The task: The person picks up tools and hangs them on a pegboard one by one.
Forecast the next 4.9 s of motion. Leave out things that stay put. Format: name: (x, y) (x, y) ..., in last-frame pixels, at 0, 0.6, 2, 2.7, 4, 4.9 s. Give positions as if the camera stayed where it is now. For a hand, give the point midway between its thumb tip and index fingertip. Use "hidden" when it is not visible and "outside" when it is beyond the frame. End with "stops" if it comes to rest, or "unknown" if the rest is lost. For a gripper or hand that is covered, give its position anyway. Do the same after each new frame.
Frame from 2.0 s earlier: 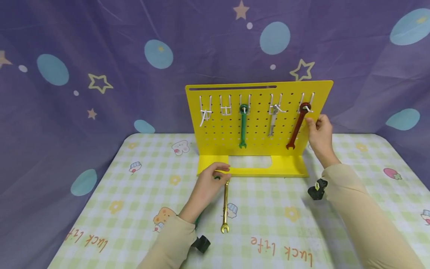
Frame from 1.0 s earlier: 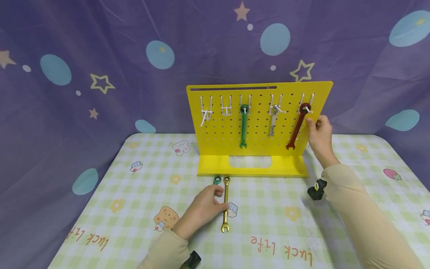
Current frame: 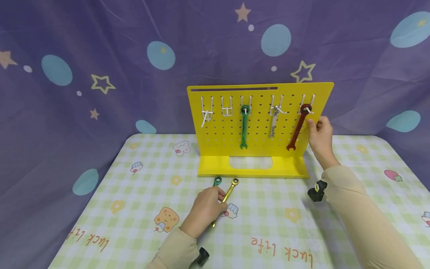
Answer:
gold combination wrench: (224, 201) (224, 201) (229, 170) (229, 144) (230, 133) (229, 127)
left hand: (220, 201) (221, 201) (226, 168) (225, 143) (226, 131) (223, 138)

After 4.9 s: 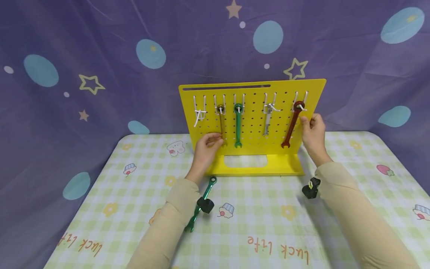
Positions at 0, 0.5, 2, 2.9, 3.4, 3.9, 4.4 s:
large green combination wrench: (202, 204) (202, 204) (201, 204) (201, 201) (203, 199) (203, 191) (202, 180)
left hand: (217, 137) (213, 155) (202, 194) (201, 195) (203, 193) (204, 184) (202, 173)

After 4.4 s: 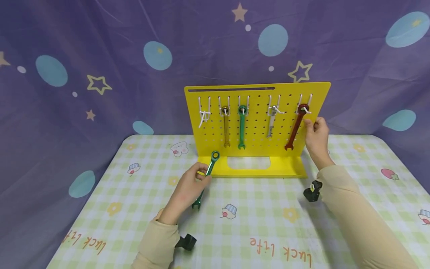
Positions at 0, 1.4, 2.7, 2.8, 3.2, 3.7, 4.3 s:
large green combination wrench: (206, 180) (200, 151) (206, 135) (207, 134) stops
left hand: (205, 173) (198, 147) (203, 131) (203, 130) (203, 130) (202, 132) (202, 139)

